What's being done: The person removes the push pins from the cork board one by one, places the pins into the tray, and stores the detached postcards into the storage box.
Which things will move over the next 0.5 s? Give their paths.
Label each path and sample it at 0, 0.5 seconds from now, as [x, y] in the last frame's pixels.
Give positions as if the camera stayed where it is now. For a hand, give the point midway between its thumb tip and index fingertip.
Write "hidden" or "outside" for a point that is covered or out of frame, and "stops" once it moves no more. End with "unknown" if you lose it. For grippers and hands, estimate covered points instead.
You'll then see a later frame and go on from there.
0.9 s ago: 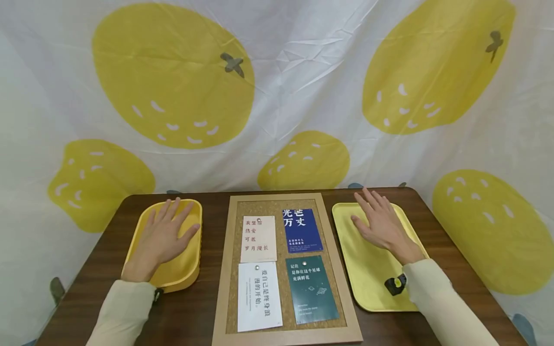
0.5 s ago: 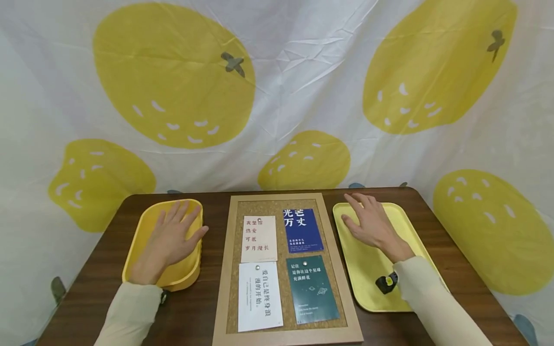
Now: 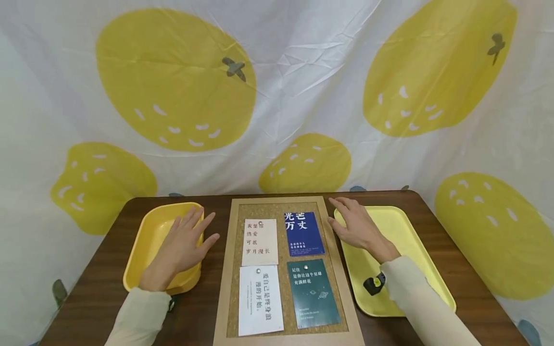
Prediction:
left hand: [222, 222] [234, 229]
right hand: [330, 206] [317, 210]

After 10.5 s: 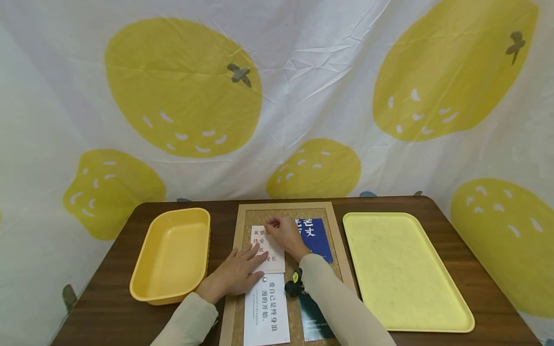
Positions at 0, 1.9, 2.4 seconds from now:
silver push pin: [267, 226] [311, 210] [326, 211]
right hand: [269, 223] [311, 209] [325, 210]

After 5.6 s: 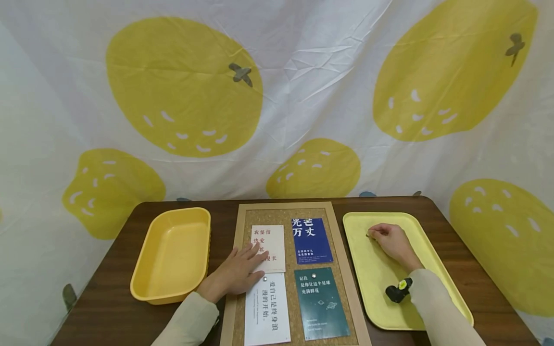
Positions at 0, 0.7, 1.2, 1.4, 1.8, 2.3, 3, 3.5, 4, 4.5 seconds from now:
right hand: [367, 228] [361, 221] [339, 220] [330, 222] [312, 225] [296, 231] [286, 231] [283, 230] [285, 230] [285, 235]

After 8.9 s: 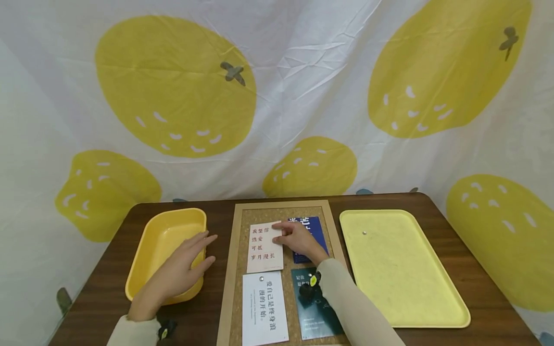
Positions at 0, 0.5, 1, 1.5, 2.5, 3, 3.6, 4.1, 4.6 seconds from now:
pale pink postcard with red text: [266, 247] [265, 247] [265, 247] [266, 247] [266, 247] [265, 247] [266, 246] [264, 237] [242, 235]
left hand: [224, 243] [184, 246] [162, 248] [163, 249] [158, 249] stops
right hand: [275, 230] [276, 230] [276, 230] [276, 230] [276, 231] [276, 230] [276, 229] [274, 220] [252, 217]

